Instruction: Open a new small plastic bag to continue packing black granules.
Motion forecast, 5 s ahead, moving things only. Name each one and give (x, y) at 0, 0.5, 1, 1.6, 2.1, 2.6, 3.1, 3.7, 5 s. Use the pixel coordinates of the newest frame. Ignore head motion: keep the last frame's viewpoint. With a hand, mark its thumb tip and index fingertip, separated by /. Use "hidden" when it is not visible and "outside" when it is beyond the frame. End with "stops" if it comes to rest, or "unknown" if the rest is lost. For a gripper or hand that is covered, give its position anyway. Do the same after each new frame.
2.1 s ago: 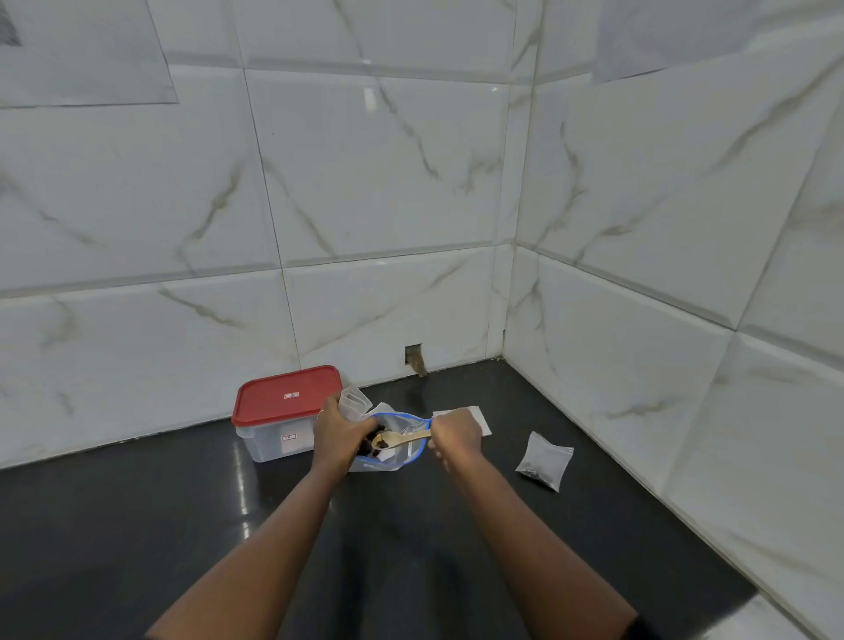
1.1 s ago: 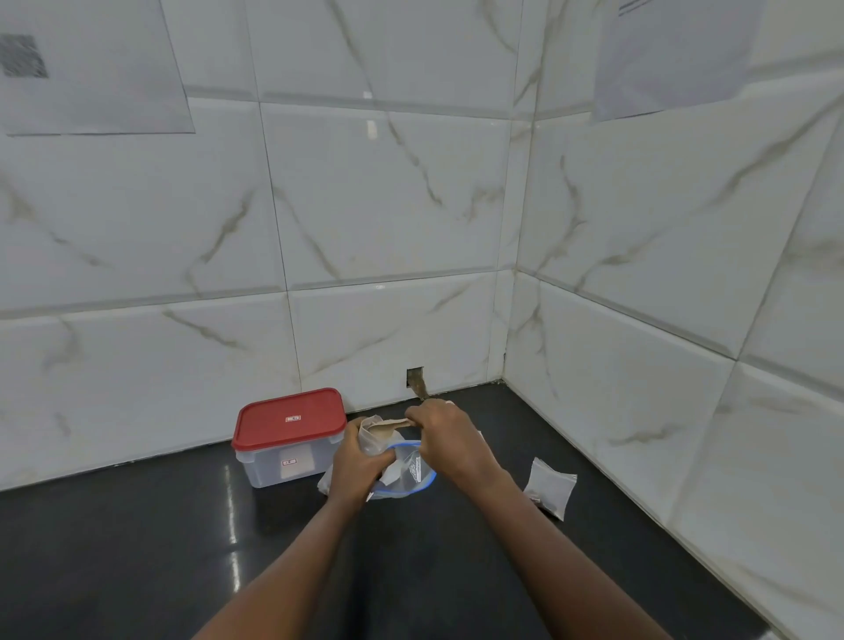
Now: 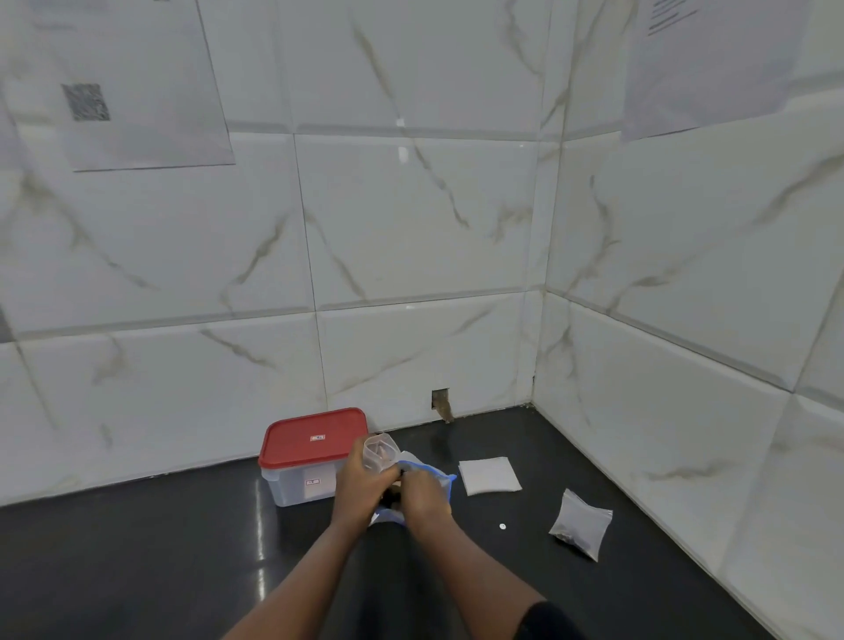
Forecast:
wooden spoon: (416, 490) (406, 492) (399, 499) (390, 504) (380, 508) (394, 496) (454, 468) (414, 438) hidden
left hand: (402, 469)/(387, 445) (404, 467)/(388, 446) (401, 468)/(384, 446) (403, 474)/(386, 450) (396, 471)/(376, 454) (395, 462)/(376, 448) (411, 467)/(388, 442) (419, 469)/(395, 442) (406, 469)/(394, 441)
right hand: (389, 479)/(388, 474) (405, 487)/(398, 468) (423, 485)/(411, 469) (395, 488)/(392, 482) (410, 486)/(407, 483) (419, 479)/(415, 476) (495, 457)/(485, 463) (448, 430)/(431, 429) (404, 492)/(400, 499)

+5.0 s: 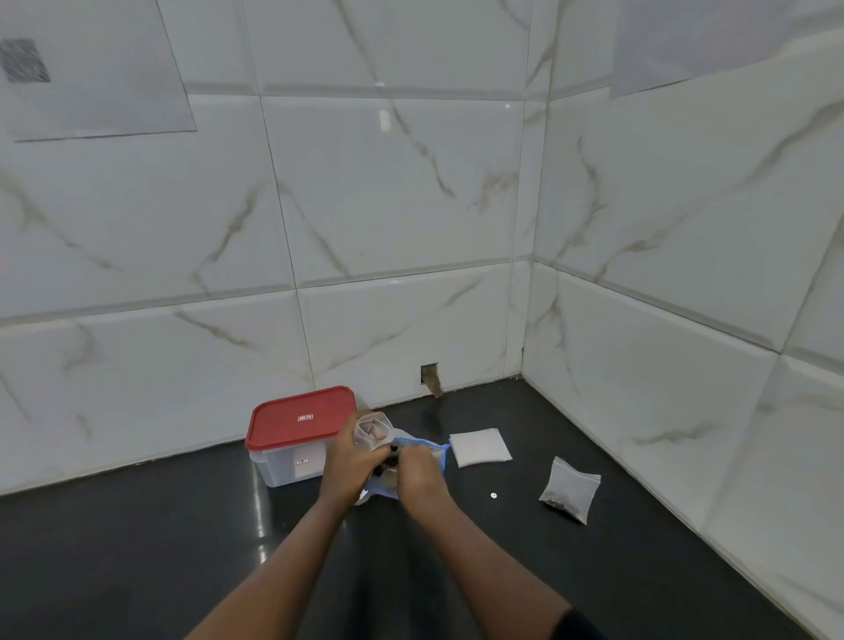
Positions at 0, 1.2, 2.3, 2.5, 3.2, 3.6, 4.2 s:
wooden spoon: hidden (363, 487) (440, 416) (422, 428) (411, 415) (448, 412) (389, 467)
clear zip bag with blue seal: (402, 465) (386, 475) (417, 473) (419, 476) (414, 469) (409, 461) (397, 466)
small clear plastic bag: (373, 430) (352, 438) (391, 440) (393, 444) (384, 435) (376, 426) (366, 427)
left hand: (395, 445)/(382, 418) (373, 450)/(359, 430) (414, 456)/(388, 426) (418, 460)/(389, 430) (409, 449)/(382, 424) (394, 444)/(379, 418) (382, 442)/(373, 417)
right hand: (393, 468)/(390, 475) (386, 466)/(369, 456) (480, 400)/(475, 403) (453, 416)/(446, 424) (449, 409)/(430, 397) (490, 405)/(471, 404) (413, 467)/(406, 463)

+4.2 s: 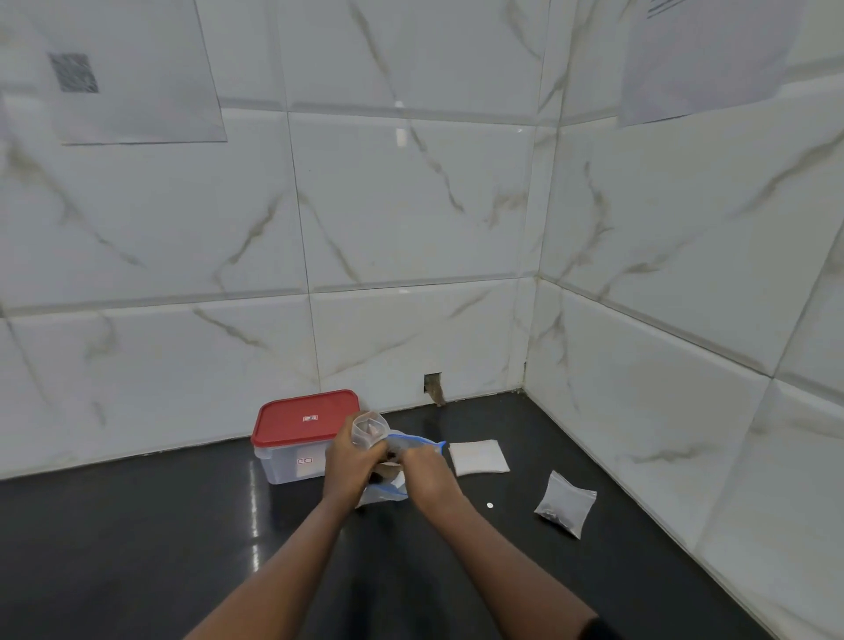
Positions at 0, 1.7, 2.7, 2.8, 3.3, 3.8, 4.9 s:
wooden spoon: (389, 470) (403, 436) (392, 495) (391, 501) (378, 503) (388, 500) (394, 491)
clear zip bag with blue seal: (397, 468) (421, 437) (422, 478) (415, 488) (407, 484) stops
small clear plastic bag: (369, 429) (397, 403) (393, 444) (392, 446) (385, 449) (391, 445) (393, 446)
left hand: (383, 445)/(376, 419) (384, 426)/(402, 390) (393, 465)/(397, 437) (384, 466)/(396, 437) (386, 469)/(391, 438) (393, 465)/(397, 438) (399, 467)/(400, 439)
right hand: (412, 471)/(406, 467) (406, 426)/(401, 441) (406, 504)/(401, 506) (403, 518)/(399, 517) (390, 488)/(384, 499) (405, 495)/(408, 485) (420, 478)/(417, 475)

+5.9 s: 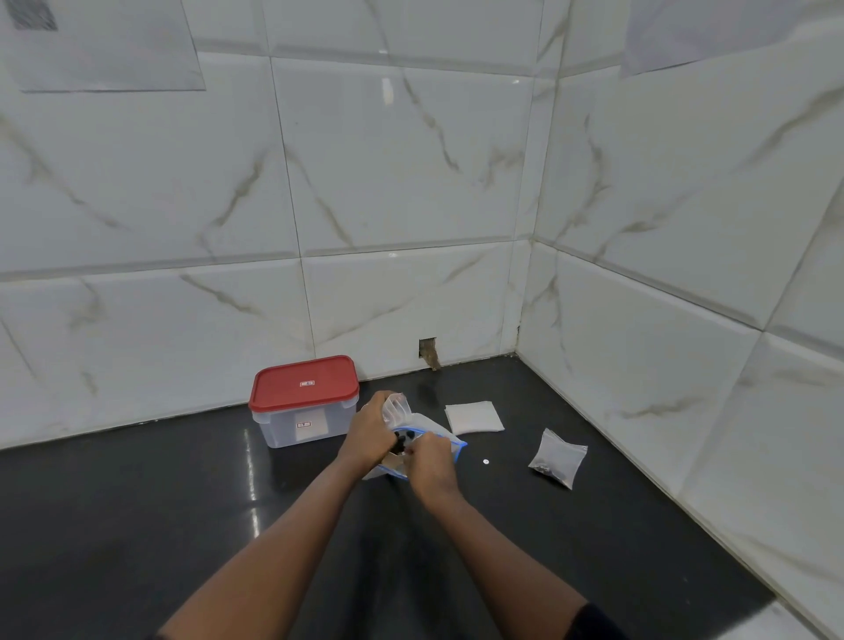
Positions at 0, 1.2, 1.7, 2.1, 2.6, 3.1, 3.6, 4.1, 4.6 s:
wooden spoon: (397, 462) hidden hidden hidden (406, 440) (394, 432) hidden hidden hidden
clear zip bag with blue seal: (414, 443) (419, 443) (416, 436) (413, 434) (415, 431) (411, 429) stops
small clear plastic bag: (396, 409) (400, 406) (399, 402) (397, 396) (399, 394) (391, 392) (384, 387) (389, 390) (391, 392)
left hand: (400, 431)/(401, 402) (401, 428)/(401, 397) (405, 420)/(402, 393) (403, 417)/(402, 387) (403, 417)/(404, 386) (396, 413)/(399, 385) (386, 409)/(389, 378) (394, 411)/(394, 381) (388, 418)/(395, 385)

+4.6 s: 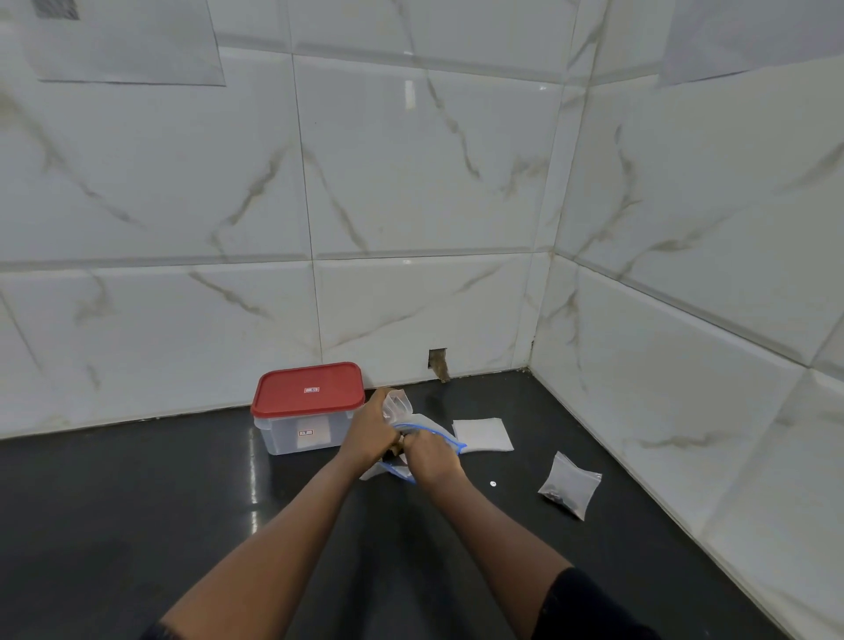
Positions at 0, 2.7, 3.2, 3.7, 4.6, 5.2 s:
wooden spoon: hidden (392, 461) (384, 455) (403, 445) (477, 415) (429, 396)
left hand: (393, 433)/(402, 399) (392, 433)/(394, 402) (393, 430)/(394, 395) (393, 424)/(387, 386) (428, 432)/(403, 400) (425, 435)/(401, 404)
right hand: (413, 446)/(412, 445) (418, 454)/(408, 439) (411, 440)/(394, 436) (423, 444)/(421, 442) (529, 422)/(508, 417) (470, 402)/(446, 388)

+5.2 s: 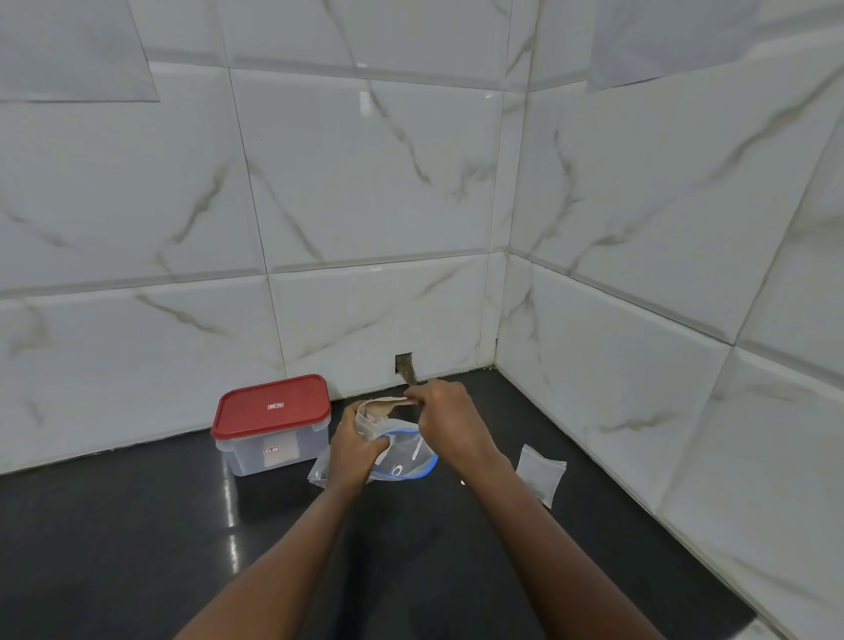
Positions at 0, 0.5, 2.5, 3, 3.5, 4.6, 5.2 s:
wooden spoon: (390, 402) (405, 439) hidden (415, 436) (395, 401) (372, 456) (366, 452)
clear zip bag with blue seal: (396, 454) (390, 448) (385, 448) (386, 446) (385, 447) (376, 451) (378, 458)
small clear plastic bag: (372, 420) (359, 416) (360, 412) (355, 410) (350, 411) (349, 419) (346, 419)
left hand: (392, 441)/(366, 412) (384, 432)/(364, 407) (371, 430)/(361, 402) (370, 427)/(355, 396) (373, 430)/(353, 398) (367, 431)/(356, 406) (363, 431)/(353, 406)
right hand: (430, 405)/(407, 393) (441, 424)/(432, 418) unknown

